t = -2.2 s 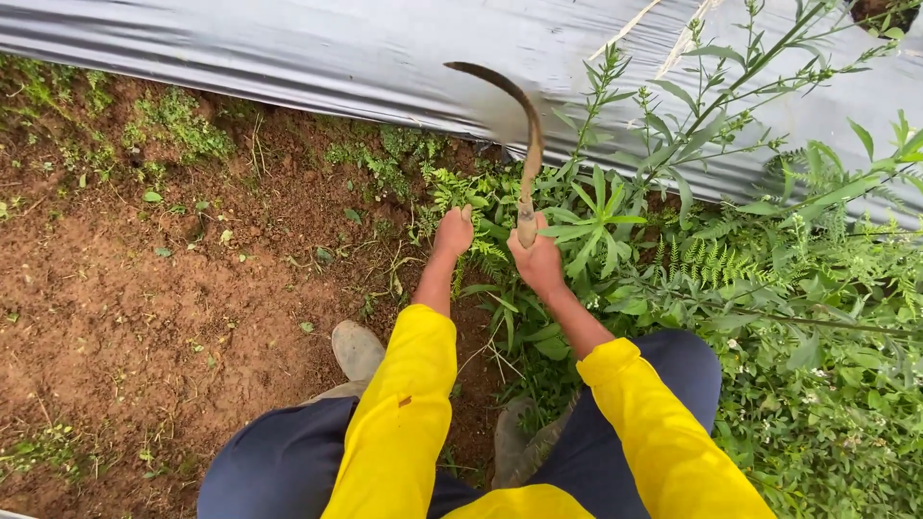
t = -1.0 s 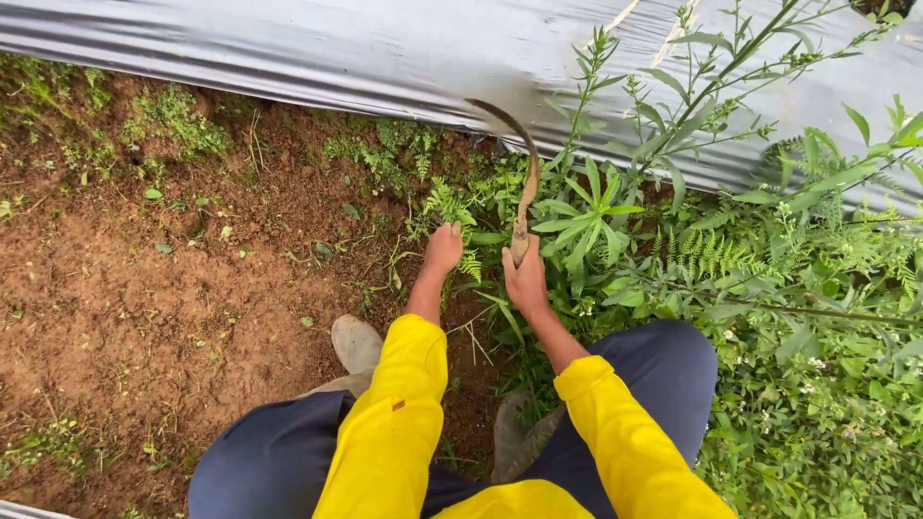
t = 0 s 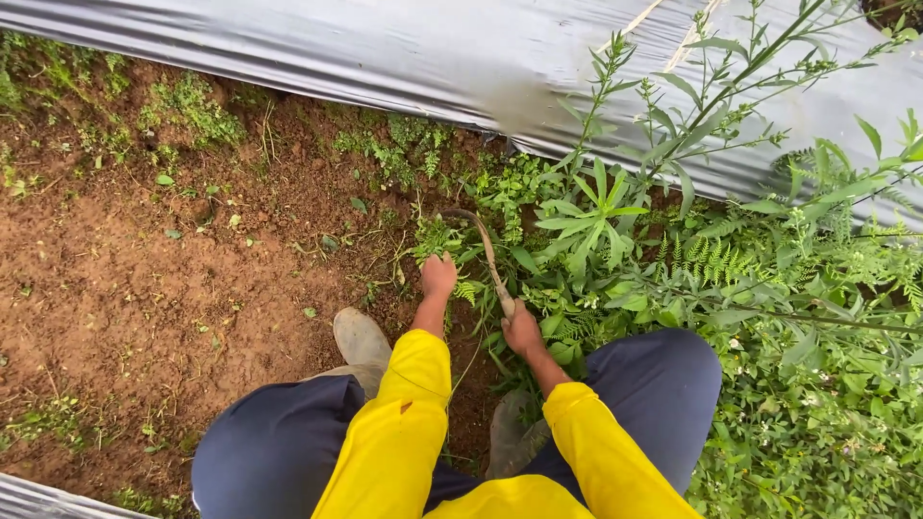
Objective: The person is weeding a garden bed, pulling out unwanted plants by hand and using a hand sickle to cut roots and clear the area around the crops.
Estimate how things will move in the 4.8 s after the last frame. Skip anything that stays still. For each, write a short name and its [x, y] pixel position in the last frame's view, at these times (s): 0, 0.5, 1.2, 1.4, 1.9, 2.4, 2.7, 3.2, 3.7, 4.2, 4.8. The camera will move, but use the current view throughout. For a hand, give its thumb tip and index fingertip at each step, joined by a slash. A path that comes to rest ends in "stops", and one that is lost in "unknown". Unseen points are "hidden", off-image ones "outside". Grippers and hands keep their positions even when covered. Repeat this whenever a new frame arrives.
curved hand sickle with wooden handle: [490, 262] [487, 255] [473, 292] [472, 295] [468, 294] [470, 300] [466, 306] [481, 319] [493, 280] [486, 259] [565, 250]
bunch of small ferny weeds: [440, 248] [449, 284] hidden hidden hidden [445, 262] [474, 262] [446, 280] stops
left hand: [444, 253]/[435, 258] [458, 288]/[453, 303] [413, 197]/[379, 194] [414, 191]/[394, 187] [412, 196]/[408, 203] [423, 215]/[420, 213] [448, 246]/[448, 260] [467, 192]/[463, 210] [431, 203]/[428, 204] [425, 224]/[427, 199] [427, 247]/[426, 222]
right hand: [503, 320]/[515, 302] [506, 297]/[513, 282] [483, 347]/[493, 344] [481, 346]/[491, 344] [479, 346]/[488, 344] [475, 346]/[495, 333] [471, 345]/[489, 331] [488, 349]/[502, 336] [512, 336]/[525, 317] [491, 317]/[504, 303] [524, 293]/[531, 290]

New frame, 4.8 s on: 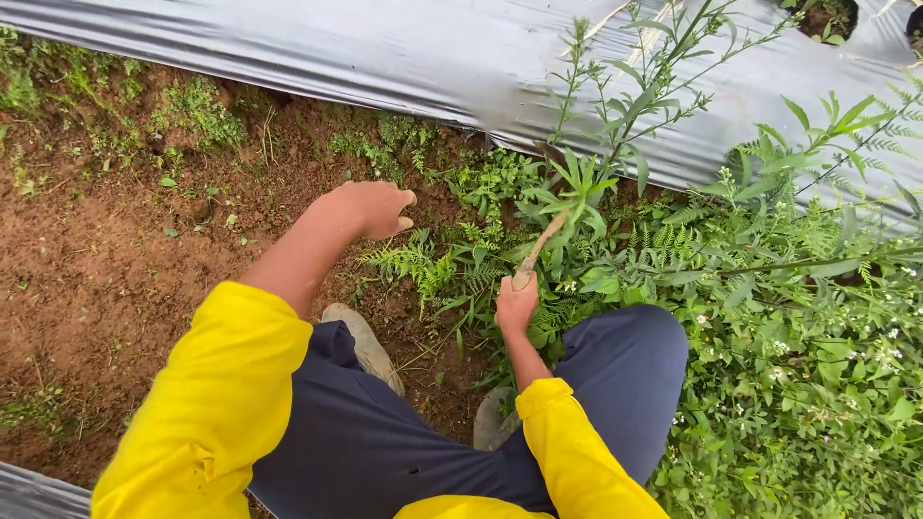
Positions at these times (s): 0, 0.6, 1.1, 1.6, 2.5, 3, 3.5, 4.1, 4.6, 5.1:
curved hand sickle with wooden handle: [544, 239] [511, 258] [530, 248] [526, 254] [522, 246] [525, 246] [522, 250] [526, 258] [512, 263] [496, 265]
left hand: [411, 221]/[411, 202] [463, 193]/[487, 171] [469, 190]/[493, 181] [471, 197]/[485, 193] [468, 207]/[475, 205] [461, 210]/[469, 209] [457, 222]/[462, 222] [441, 233]/[452, 234] [452, 250]/[460, 227] [481, 204]/[457, 206]
right hand: [507, 281]/[514, 279] [487, 297]/[490, 294] [498, 276]/[494, 285] [498, 274]/[505, 275] [489, 280]/[511, 281] [483, 277]/[504, 278] [482, 273]/[504, 274] [485, 275]/[508, 274] [477, 283]/[498, 280] [473, 302]/[489, 296]

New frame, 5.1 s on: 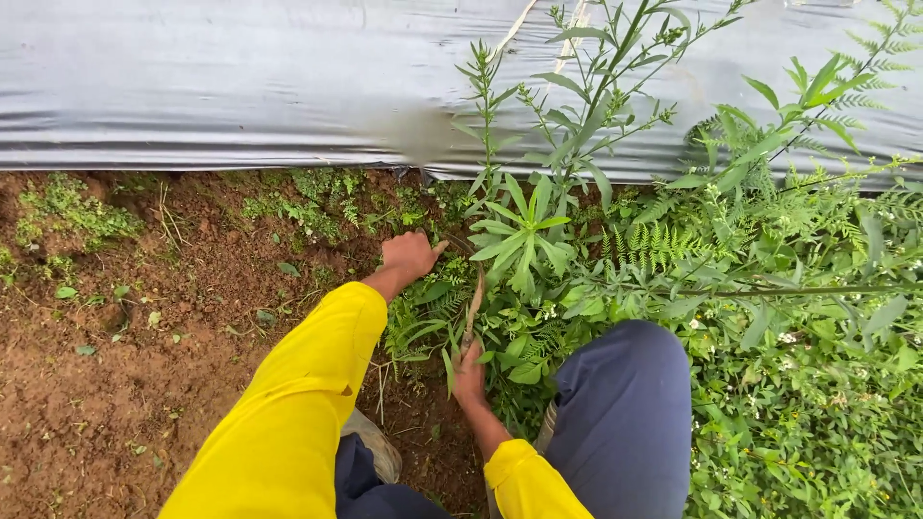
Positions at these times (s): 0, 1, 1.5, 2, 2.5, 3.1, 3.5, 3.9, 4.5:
curved hand sickle with wooden handle: [475, 300] [482, 310] [470, 268] [467, 286] [448, 321] [445, 329] [439, 338] [456, 297] [451, 293]
bunch of small ferny weeds: [415, 314] [415, 314] [415, 314] [415, 314] [415, 314] [415, 314] [415, 314] [381, 311] [377, 312]
left hand: [443, 242]/[417, 246] [418, 234]/[404, 209] [404, 253]/[394, 240] [409, 289]/[398, 295] [399, 320]/[390, 315] [377, 326]/[372, 320] [367, 304]/[378, 283] [419, 344]/[387, 292] [423, 338]/[390, 293]
right hand: [460, 349]/[475, 335] [466, 354]/[482, 338] [453, 312]/[464, 299] [458, 325]/[474, 309] [453, 369]/[459, 355] [450, 382]/[464, 364] [444, 380]/[454, 374] [466, 358]/[473, 349] [455, 353]/[455, 353]

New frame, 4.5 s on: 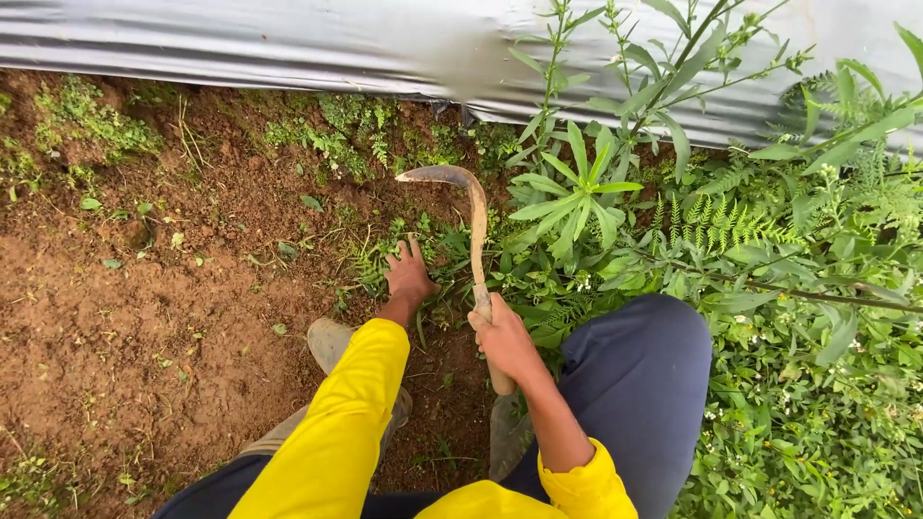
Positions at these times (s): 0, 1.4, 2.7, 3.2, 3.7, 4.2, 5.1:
curved hand sickle with wooden handle: [477, 248] [505, 241] [509, 249] [503, 253] [502, 259] [456, 327] [445, 297]
bunch of small ferny weeds: [397, 259] [276, 243] stops
left hand: [441, 287]/[411, 237] [450, 261]/[427, 224] [445, 283]/[453, 252] [441, 294]/[438, 271] [433, 247]/[409, 218] [613, 270]/[582, 220] [783, 367]/[780, 364]
right hand: [476, 312]/[475, 312] [490, 307]/[489, 310] [493, 303]/[491, 311] [486, 307]/[485, 313] [486, 314]/[499, 304] [463, 359]/[471, 362] [461, 350]/[462, 338]

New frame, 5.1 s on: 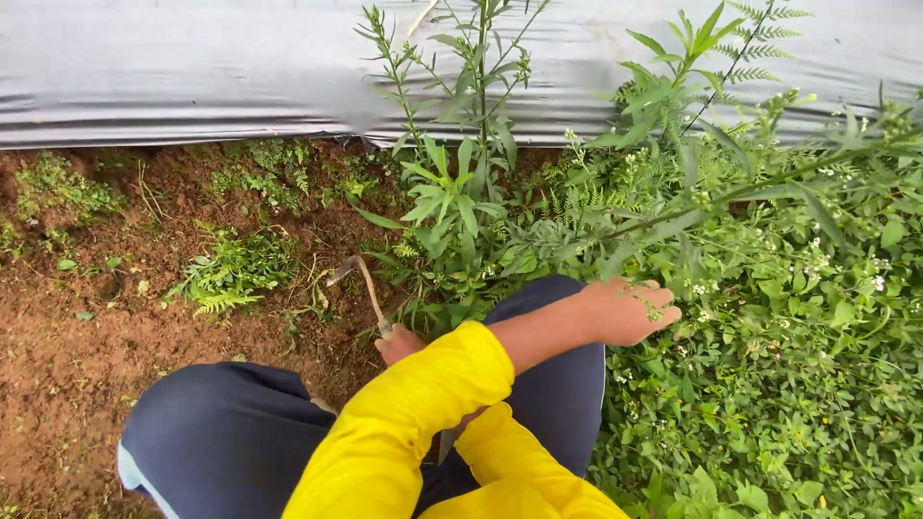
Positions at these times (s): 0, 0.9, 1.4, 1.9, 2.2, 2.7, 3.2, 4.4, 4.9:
curved hand sickle with wooden handle: [372, 297] [369, 311] [473, 348] [475, 306] [482, 316] [476, 315] [470, 316] [489, 306] [519, 318]
tall narrow-leaved weed: [483, 87] [264, 177] [248, 225] [412, 267] [409, 285] [403, 309] [386, 366] [357, 370] [355, 366]
left hand: [649, 310]/[651, 309] [459, 254]/[452, 208] [468, 250]/[447, 230] [456, 262]/[443, 260] [453, 257]/[443, 262] [448, 255]/[443, 260] [444, 300]/[440, 308] [440, 301]/[423, 331] [437, 300]/[421, 329]
right hand: [389, 341]/[395, 335] [357, 345]/[359, 352] [425, 370]/[428, 376] [425, 350]/[437, 351] [428, 354]/[435, 360] [429, 357]/[433, 363] [431, 356]/[436, 356] [451, 348]/[465, 343] [456, 340]/[474, 341]

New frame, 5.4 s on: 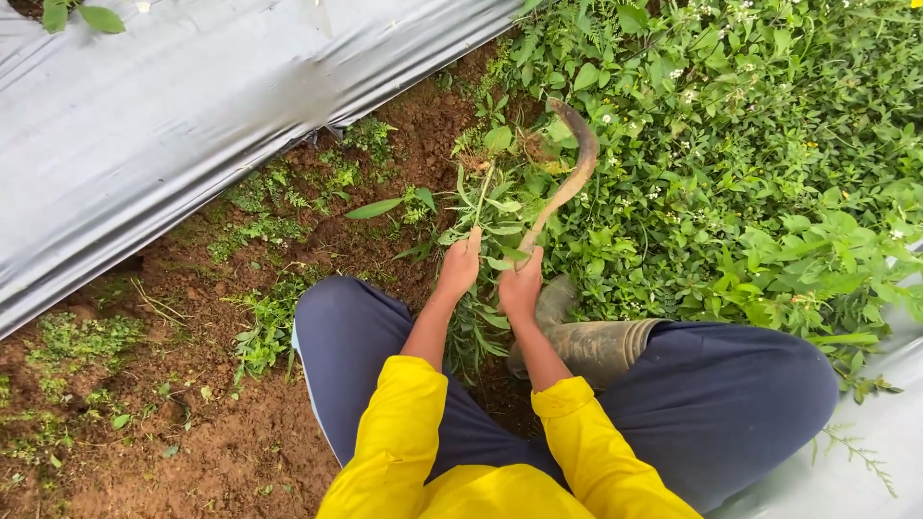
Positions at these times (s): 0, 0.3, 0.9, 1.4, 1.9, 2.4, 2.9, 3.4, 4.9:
curved hand sickle with wooden handle: [551, 206] [497, 258] [500, 257] [502, 260] [503, 245] [497, 262] [498, 266] [497, 266] [483, 261]
tall narrow-leaved weed: [469, 285] [463, 280] [390, 186] [143, 307] [183, 334] stops
left hand: [476, 228]/[477, 261] [477, 227]/[474, 260] [494, 152]/[466, 147] [276, 269]/[256, 264] [431, 222]/[412, 215] [453, 254]/[433, 256] [427, 238]/[430, 252] [419, 245]/[420, 258] [299, 248]/[286, 245]
right hand: [515, 251]/[517, 256] [487, 295]/[489, 297] [485, 297]/[489, 299] [486, 295]/[493, 295] [480, 290]/[489, 289] [479, 300]/[488, 299] [479, 301]/[486, 302] [479, 302]/[494, 301] [455, 302]/[470, 300]

